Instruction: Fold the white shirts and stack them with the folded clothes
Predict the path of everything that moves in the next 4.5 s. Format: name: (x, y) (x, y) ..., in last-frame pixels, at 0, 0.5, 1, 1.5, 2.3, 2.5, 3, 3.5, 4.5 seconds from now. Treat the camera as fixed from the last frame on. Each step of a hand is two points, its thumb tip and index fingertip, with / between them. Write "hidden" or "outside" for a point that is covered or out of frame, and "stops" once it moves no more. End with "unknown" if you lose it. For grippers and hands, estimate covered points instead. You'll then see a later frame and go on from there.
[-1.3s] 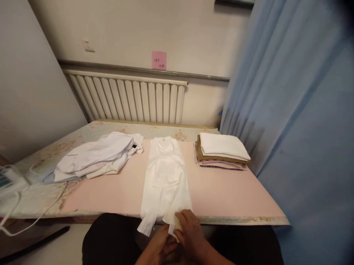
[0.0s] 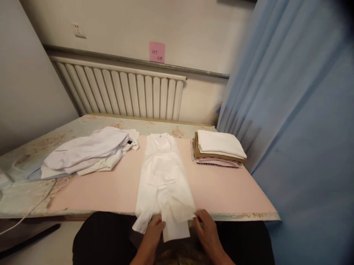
left hand: (168, 222)/(168, 221) (147, 227)/(142, 228) (156, 231)/(155, 226) (148, 215)/(148, 213) (146, 225)/(149, 221) (141, 224)/(149, 219) (138, 226)/(146, 216) (148, 234)/(150, 231) (147, 217)/(146, 216)
right hand: (197, 218)/(194, 219) (196, 221)/(197, 229) (190, 221)/(188, 221) (191, 214)/(187, 219) (190, 215)/(186, 220) (191, 216)/(186, 219) (197, 220)/(189, 221) (194, 235)/(194, 241) unknown

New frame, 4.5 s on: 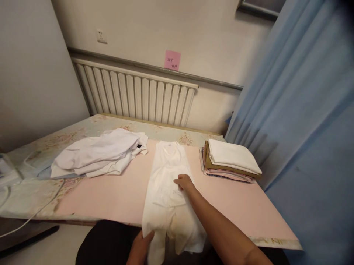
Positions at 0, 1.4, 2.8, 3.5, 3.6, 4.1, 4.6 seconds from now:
white shirt: (171, 197) (173, 198) (178, 207) (174, 176) stops
left hand: (155, 230)/(153, 227) (158, 238)/(157, 233) unknown

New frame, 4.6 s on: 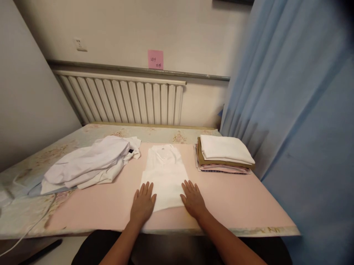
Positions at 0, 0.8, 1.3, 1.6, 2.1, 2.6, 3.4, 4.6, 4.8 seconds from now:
left hand: (154, 195)/(152, 184) (154, 196)/(152, 185) (149, 198)/(148, 188) (131, 201)/(132, 203) (141, 212)/(138, 213) (142, 208)/(140, 216) (169, 190)/(169, 180) (162, 191)/(161, 180) (160, 193)/(160, 182)
right hand: (183, 195)/(182, 184) (166, 215)/(167, 196) (181, 207)/(180, 192) stops

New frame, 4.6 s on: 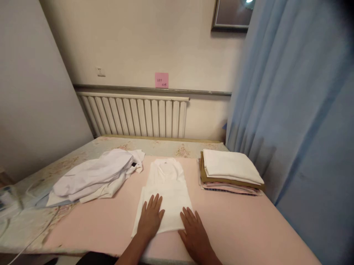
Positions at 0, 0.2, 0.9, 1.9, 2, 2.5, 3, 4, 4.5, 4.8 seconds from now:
white shirt: (165, 195) (166, 196) (166, 195) (164, 196) (165, 196) (165, 196) (165, 195) (169, 221) (169, 204) (172, 200)
right hand: (182, 229)/(180, 214) (182, 229)/(180, 214) (181, 229)/(180, 214) (166, 225)/(164, 209) (168, 225)/(165, 209) (173, 232)/(172, 212) (189, 224)/(178, 215) (208, 258)/(201, 246) (193, 188)/(192, 189) (189, 181)/(188, 179)

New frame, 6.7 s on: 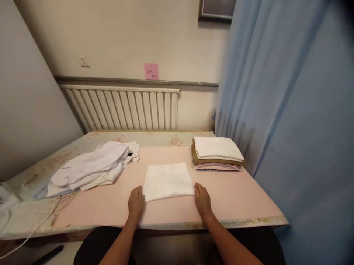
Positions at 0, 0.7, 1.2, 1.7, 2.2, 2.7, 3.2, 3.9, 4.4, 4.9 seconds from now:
left hand: (140, 190)/(142, 187) (146, 192)/(145, 187) (145, 194)/(144, 188) (145, 196)/(145, 189) (143, 195)/(144, 189) (140, 199)/(141, 193) (171, 185)/(171, 178) stops
right hand: (197, 188)/(195, 183) (196, 191)/(194, 184) (195, 190)/(193, 184) (194, 190)/(192, 186) (194, 190)/(192, 187) (193, 194)/(190, 190) (193, 194)/(190, 191) (194, 194)/(191, 192) (191, 171)/(189, 170) (182, 166)/(183, 167)

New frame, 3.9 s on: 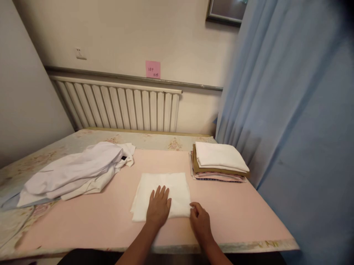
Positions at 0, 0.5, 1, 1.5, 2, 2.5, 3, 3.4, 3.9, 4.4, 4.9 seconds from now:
left hand: (168, 199)/(169, 189) (168, 199)/(169, 189) (167, 199)/(168, 189) (168, 199)/(168, 190) (167, 201)/(169, 189) (165, 198)/(166, 189) (153, 199)/(152, 188) (148, 199)/(146, 189) (166, 193)/(166, 185) (158, 194)/(158, 185) unknown
right hand: (194, 210)/(190, 206) (191, 181)/(189, 179) (181, 174)/(182, 175) (185, 174)/(184, 174) (166, 196)/(163, 188) (175, 199)/(174, 191) stops

